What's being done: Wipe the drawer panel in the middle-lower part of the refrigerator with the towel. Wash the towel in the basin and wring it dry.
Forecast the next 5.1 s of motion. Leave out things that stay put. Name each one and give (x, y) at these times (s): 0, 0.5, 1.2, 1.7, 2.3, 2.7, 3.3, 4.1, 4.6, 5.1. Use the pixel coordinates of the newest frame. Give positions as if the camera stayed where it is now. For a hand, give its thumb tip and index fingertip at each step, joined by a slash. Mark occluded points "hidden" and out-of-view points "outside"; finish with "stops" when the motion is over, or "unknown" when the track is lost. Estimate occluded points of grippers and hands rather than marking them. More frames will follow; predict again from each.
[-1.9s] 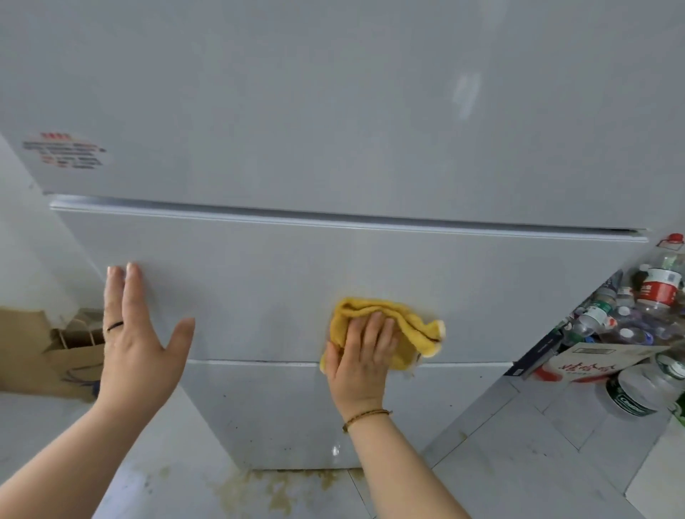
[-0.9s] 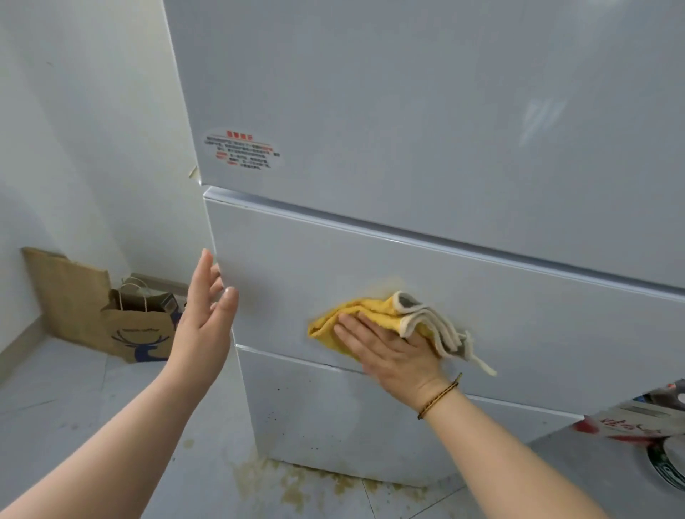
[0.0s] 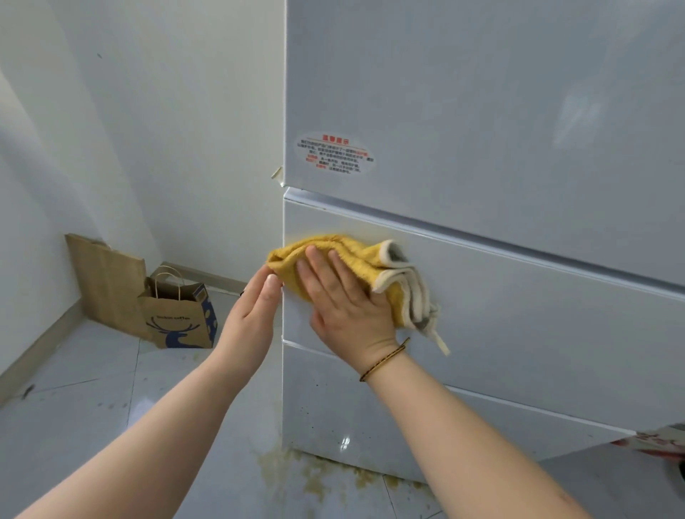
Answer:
yellow towel: (353, 276) (413, 342) (648, 419) (527, 415) (320, 372) (184, 396) outside hidden hidden outside
left hand: (279, 266)/(292, 249) (411, 372)/(403, 325) (454, 372)/(423, 319) (342, 368)/(326, 321) (250, 356)/(248, 309) (150, 366)/(154, 332) outside unknown
right hand: (324, 291)/(300, 255) (392, 360)/(362, 336) (620, 423)/(663, 400) (509, 407)/(562, 414) (301, 388)/(339, 349) (198, 399)/(184, 363) (59, 457)/(41, 468) unknown

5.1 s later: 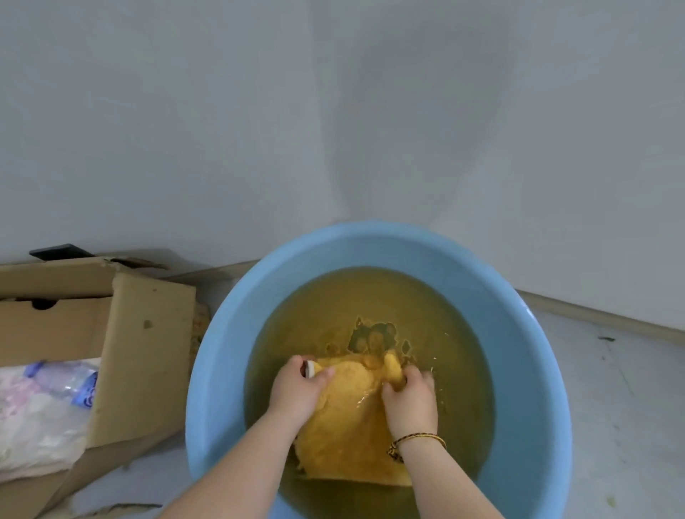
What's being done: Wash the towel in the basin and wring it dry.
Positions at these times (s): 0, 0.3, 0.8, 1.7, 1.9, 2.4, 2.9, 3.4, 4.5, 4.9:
yellow towel: (349, 419) (359, 412) (366, 349) (389, 360) (381, 351) (397, 356) (366, 387) (378, 425) (367, 374) (356, 360)
left hand: (331, 363)/(310, 356) (336, 347)/(328, 357) (329, 301)/(359, 346) (361, 277)/(394, 286) (355, 262)/(397, 290) (394, 249)/(401, 281) (393, 325)/(427, 335) (378, 499)/(374, 450) (381, 344)/(372, 306) (372, 349)/(377, 338)
right hand: (388, 374)/(397, 364) (389, 377)/(384, 370) (367, 340)/(365, 349) (330, 401)/(449, 318) (360, 399)/(376, 334) (384, 371)/(437, 327) (360, 412)/(358, 390) (401, 461)/(388, 406) (359, 390)/(378, 389) (332, 431)/(345, 424)

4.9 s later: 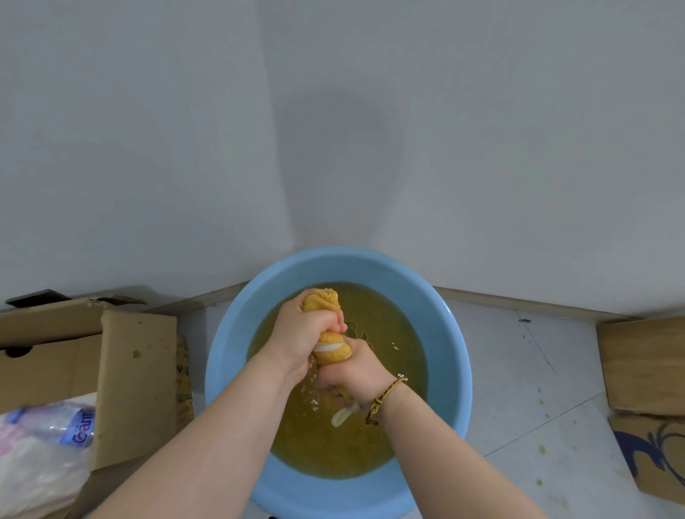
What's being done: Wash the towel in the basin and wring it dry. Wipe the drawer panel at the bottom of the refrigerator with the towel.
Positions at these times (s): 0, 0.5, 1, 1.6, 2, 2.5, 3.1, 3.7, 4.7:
yellow towel: (326, 334) (321, 329) (315, 347) (354, 352) outside hidden hidden hidden hidden
left hand: (335, 327)/(337, 317) (329, 312)/(325, 294) (319, 280)/(326, 311) (336, 287)/(367, 304) outside unknown
right hand: (316, 383)/(324, 371) (315, 361)/(323, 344) (299, 369)/(313, 367) (346, 374)/(368, 376) outside/(561, 508) unknown

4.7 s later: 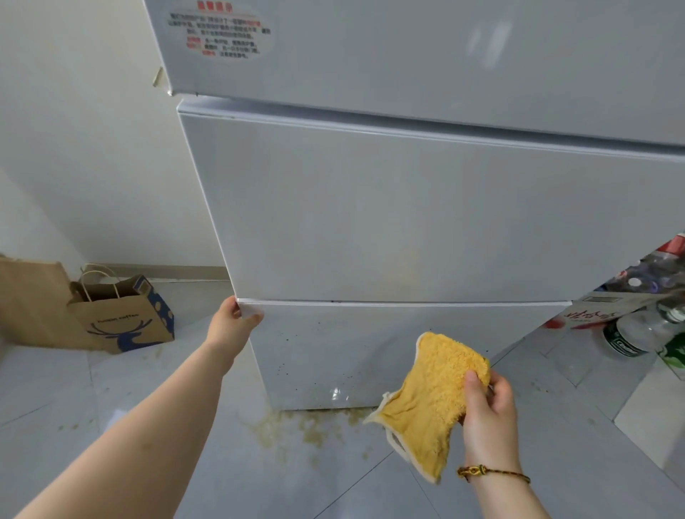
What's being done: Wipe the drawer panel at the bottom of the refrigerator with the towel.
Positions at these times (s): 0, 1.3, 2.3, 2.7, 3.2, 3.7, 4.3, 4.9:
yellow towel: (431, 401) (416, 337) (498, 325) (480, 321) (393, 319) (319, 328) (335, 371) (382, 343)
grey refrigerator bottom door panel: (375, 358) (392, 387) (384, 381) (394, 371) (391, 362) (392, 356) (366, 364) (366, 364)
left hand: (260, 313)/(255, 299) (251, 375)/(251, 362) (347, 364)/(339, 342) (256, 345)/(224, 320) (249, 333)/(254, 328) (240, 312)/(246, 307) (244, 294)/(245, 278) (250, 301)/(243, 275)
right hand: (465, 364)/(467, 363) (382, 353)/(381, 347) (482, 324)/(474, 320) (463, 324)/(461, 316) (372, 322)/(371, 313) (309, 340)/(301, 339) (346, 336)/(338, 331) (416, 334)/(417, 314)

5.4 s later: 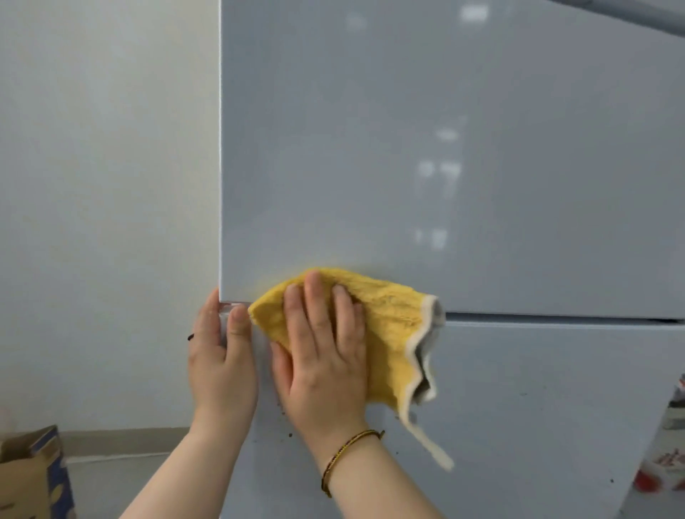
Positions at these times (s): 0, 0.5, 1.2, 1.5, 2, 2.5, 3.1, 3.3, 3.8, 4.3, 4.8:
yellow towel: (351, 334) (327, 330) (337, 358) (471, 337) (581, 345) (623, 366) (616, 367) (661, 367) (601, 442) (589, 494) (590, 489)
left hand: (241, 299)/(228, 288) (226, 311)/(233, 293) (212, 322)/(221, 292) (287, 381)/(279, 327) (406, 388)/(383, 344) (434, 386)/(384, 342) (433, 392)/(390, 344) (441, 393)/(393, 343) (441, 406)/(389, 345) (446, 465)/(419, 407) (443, 457)/(423, 397)
right hand: (278, 326)/(293, 277) (262, 327)/(266, 282) (273, 362)/(282, 306) (411, 307)/(458, 273) (528, 318)/(572, 280) (564, 352)/(596, 302) (567, 349)/(588, 308) (645, 331)/(684, 315) (599, 408)/(639, 394) (564, 458)/(595, 429) (576, 458)/(602, 433)

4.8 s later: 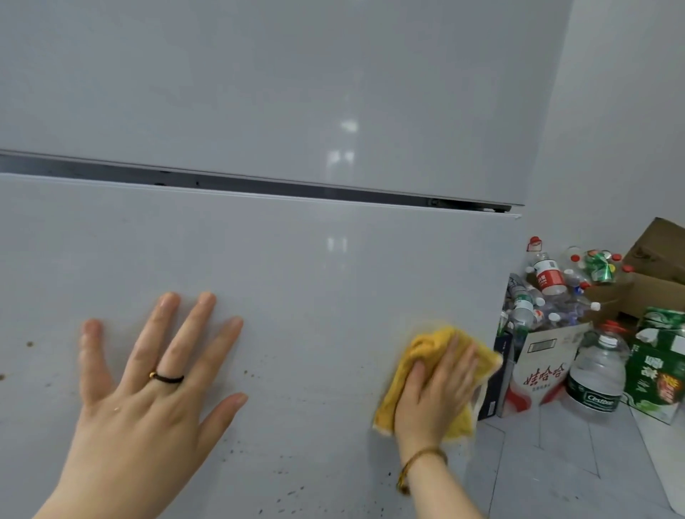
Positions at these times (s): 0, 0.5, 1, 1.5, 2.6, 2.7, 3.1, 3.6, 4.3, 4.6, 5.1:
yellow towel: (436, 383) (442, 330) (408, 307) (333, 343) (222, 371) (218, 338) (141, 411) (87, 453) (49, 410) outside (102, 413)
left hand: (246, 364)/(233, 303) (245, 367)/(228, 309) (215, 385)/(211, 327) (20, 453)/outside outside outside outside outside outside outside outside
right hand: (418, 351)/(449, 331) (427, 301)/(462, 273) (370, 281)/(405, 242) (275, 367)/(278, 303) (156, 399)/(150, 339) (136, 346)/(174, 277) (72, 455)/(50, 405) (9, 503)/outside outside outside (30, 429)/(68, 347)

